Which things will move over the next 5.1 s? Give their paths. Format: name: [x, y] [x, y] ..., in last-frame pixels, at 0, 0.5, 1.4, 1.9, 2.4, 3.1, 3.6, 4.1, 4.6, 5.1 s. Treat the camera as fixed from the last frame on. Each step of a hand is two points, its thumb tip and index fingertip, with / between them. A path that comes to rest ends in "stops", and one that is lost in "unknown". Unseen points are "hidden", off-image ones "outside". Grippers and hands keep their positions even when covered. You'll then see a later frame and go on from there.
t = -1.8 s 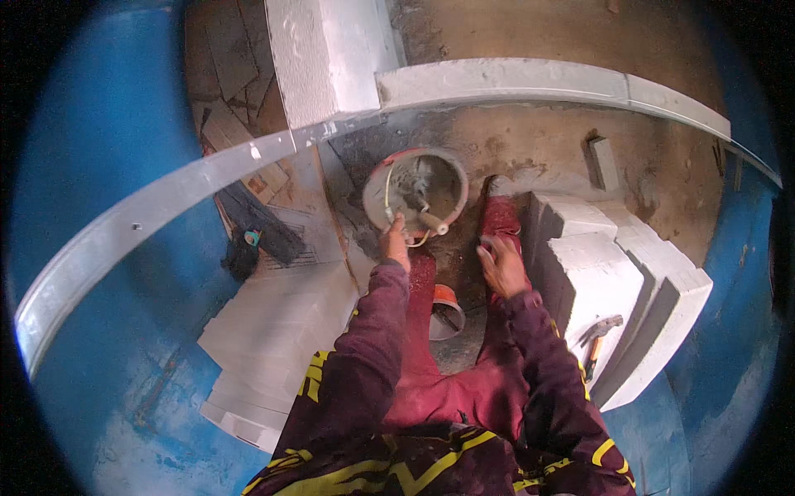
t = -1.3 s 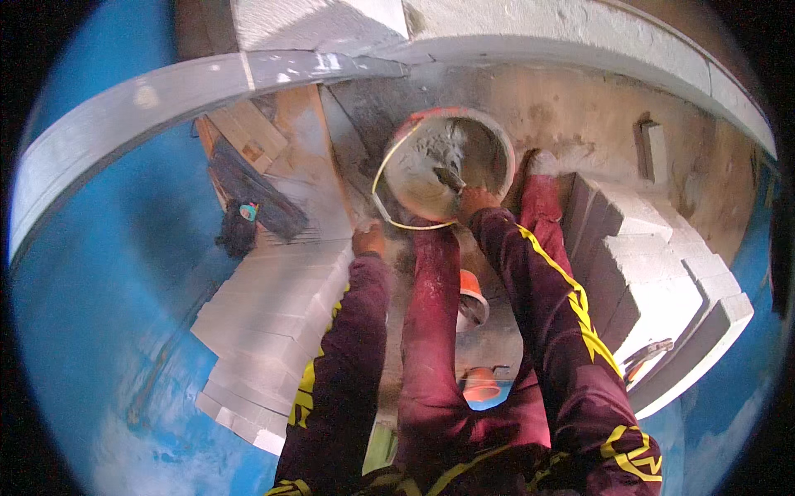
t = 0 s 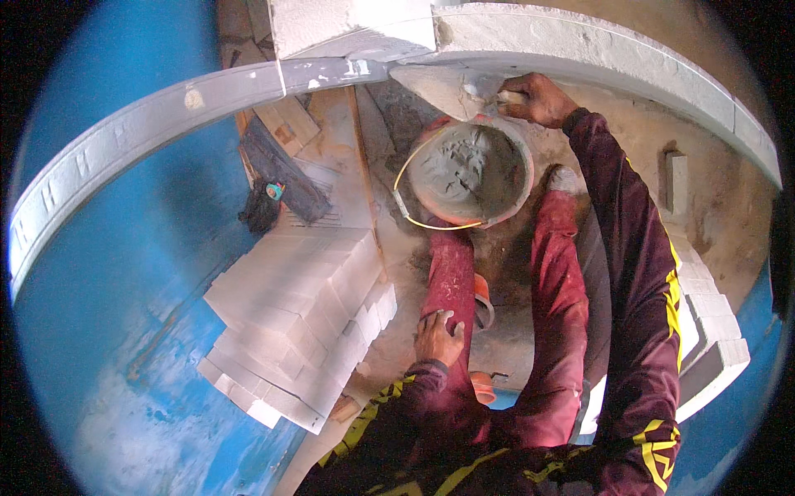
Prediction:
masonry trowel: [455, 91] [480, 95] [504, 80] [520, 59] [510, 201] [467, 195] [492, 180] [584, 44] [660, 102] [643, 139]
right hand: [496, 111]/[495, 93] [530, 116]/[531, 104] [506, 147]/[521, 115] [513, 151]/[503, 135] [526, 237]/[533, 225] [491, 224]/[498, 212] [533, 224]/[523, 204] [650, 108]/[642, 85] [681, 153]/[687, 140] [645, 181]/[657, 174]

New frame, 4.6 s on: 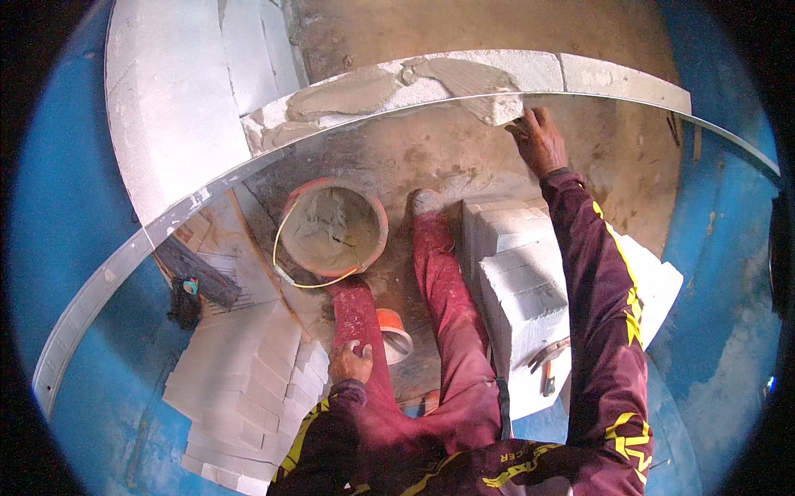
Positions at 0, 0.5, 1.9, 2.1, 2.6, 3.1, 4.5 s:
masonry trowel: [484, 95] [467, 141] [350, 123] [381, 115] [493, 95] [427, 228] [380, 207]
right hand: [520, 133]/[523, 118] [480, 178]/[491, 166] [389, 170]/[397, 146] [399, 162]/[413, 141] [498, 139]/[514, 128] [405, 248]/[416, 247] [431, 236]/[424, 215]

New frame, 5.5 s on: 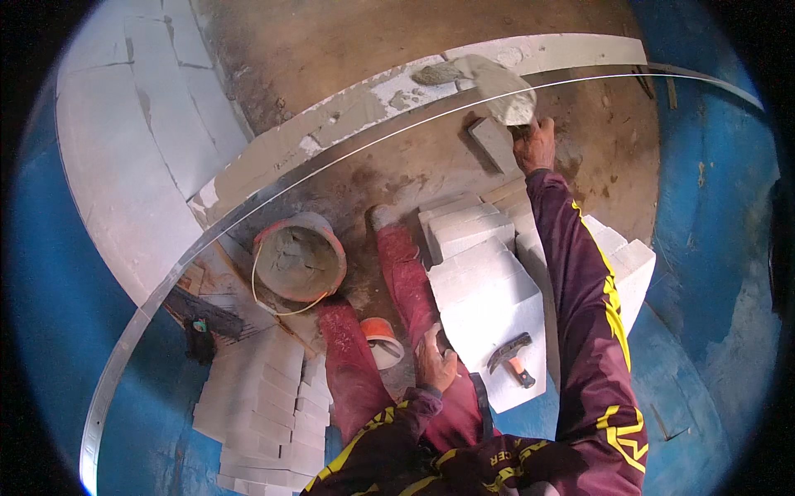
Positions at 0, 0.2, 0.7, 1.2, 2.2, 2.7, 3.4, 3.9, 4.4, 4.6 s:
masonry trowel: [504, 94] [537, 107] [510, 98] [457, 97] [303, 260] [307, 279] [515, 78] [499, 139] [321, 243] [307, 246]
left hand: [444, 350]/[436, 324] [441, 352]/[437, 324] [426, 349]/[419, 324] [351, 377]/[341, 362] [327, 380]/[321, 367] [333, 377]/[327, 365] [406, 354]/[398, 340] [361, 374]/[348, 361] [356, 377]/[336, 362] [345, 382]/[327, 367]
right hand: [521, 130]/[530, 116] [517, 144]/[528, 134] [505, 145]/[518, 133] [431, 140]/[444, 140] [307, 283]/[319, 278] [337, 291]/[336, 280] [502, 131]/[511, 123] [495, 174]/[502, 164] [346, 262]/[349, 255] [318, 272]/[325, 266]

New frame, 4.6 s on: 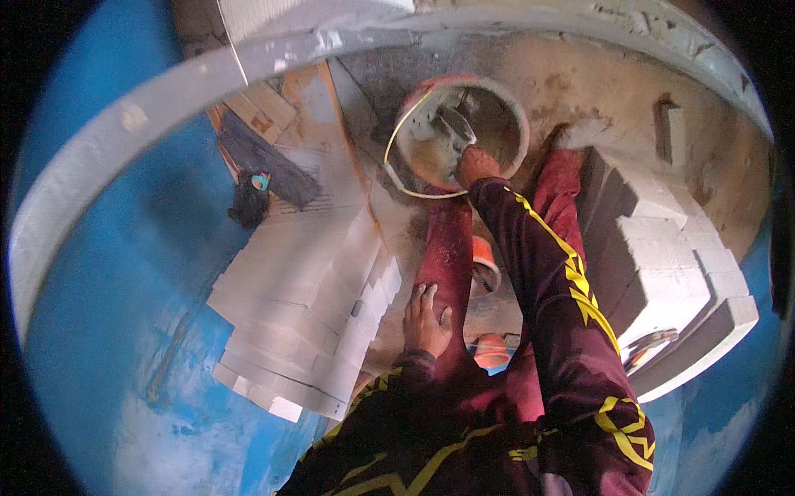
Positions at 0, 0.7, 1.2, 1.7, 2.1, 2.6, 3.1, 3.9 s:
masonry trowel: [457, 130] [469, 156] [463, 135] [383, 18] [430, 50] [419, 74] [415, 148] [481, 155]
right hand: [460, 165]/[468, 162] [496, 189]/[500, 174] [467, 184]/[466, 168] [376, 80]/[388, 73] [373, 104]/[385, 103] [370, 123]/[385, 134] [397, 202]/[406, 195] [491, 193]/[495, 181]

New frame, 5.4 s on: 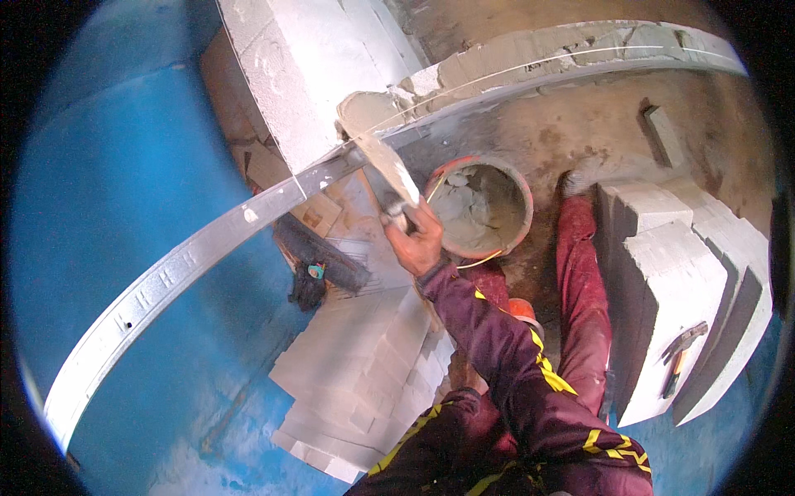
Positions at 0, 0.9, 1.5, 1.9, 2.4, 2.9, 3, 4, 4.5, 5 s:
masonry trowel: [388, 166] [500, 222] [509, 241] stops
claw hammer with orange and black handle: [678, 360] [678, 360] [698, 346] [732, 361] hidden hidden hidden hidden hidden hidden
white aerated concrete block: [671, 308] [671, 308] [671, 308] [668, 317] [648, 314] [640, 326] [644, 330] [669, 351] hidden hidden
left hand: [488, 358]/[477, 342] [484, 328]/[477, 311] [551, 310]/[537, 279] [658, 270]/[632, 235] [654, 261]/[639, 232] [680, 269]/[649, 250] [693, 277]/[657, 259] [687, 313]/[713, 297] unknown
right hand: [384, 216]/[390, 199] [480, 262]/[485, 254] [669, 344]/[691, 339] [708, 357]/[713, 354] [664, 403]/[662, 400] [636, 408]/[628, 418] [639, 408]/[631, 418] [654, 432]/[685, 406] unknown

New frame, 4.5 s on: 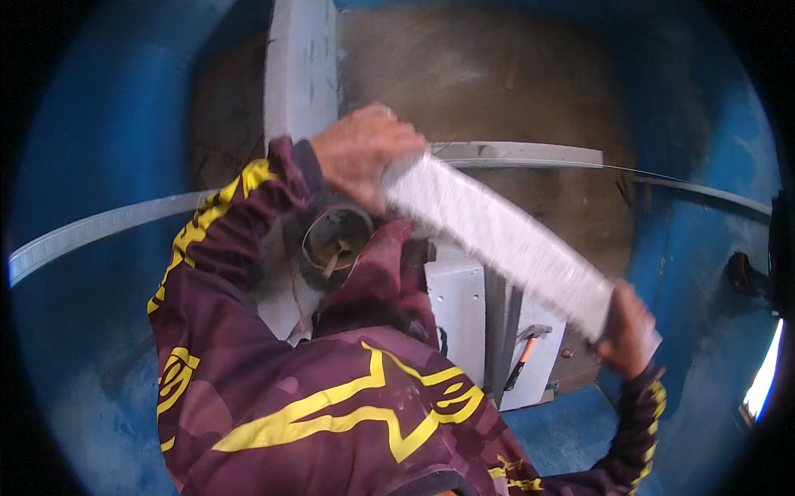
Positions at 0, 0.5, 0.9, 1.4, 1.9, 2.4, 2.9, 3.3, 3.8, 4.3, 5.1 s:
claw hammer with orange and black handle: [527, 352] [527, 352] [527, 352] [527, 352] [527, 352] [527, 352] [527, 352] [527, 352] [540, 373] [530, 323] [550, 225]
white aerated concrete block: [507, 242] [440, 127] [409, 143] [405, 142] [405, 142] [402, 145] [414, 147] [454, 132] [456, 131] [417, 122] [457, 117]
left hand: [384, 206]/[418, 157] [340, 160]/[344, 103] [317, 179]/[323, 125] [312, 183]/[311, 129] [310, 178]/[310, 125] [308, 179]/[309, 128] [288, 186]/[298, 130] [363, 165]/[374, 97] [366, 135]/[380, 87] [371, 138]/[384, 90] [371, 144]/[381, 93]
right hand: [593, 329]/[608, 289] [553, 146]/[532, 103] [516, 157]/[495, 113] [504, 159]/[484, 116] [501, 157]/[480, 114] [495, 156]/[475, 115] [499, 180]/[523, 125] [559, 379]/[575, 378] [527, 387]/[534, 388] [519, 349]/[514, 341] [554, 236]/[545, 237]

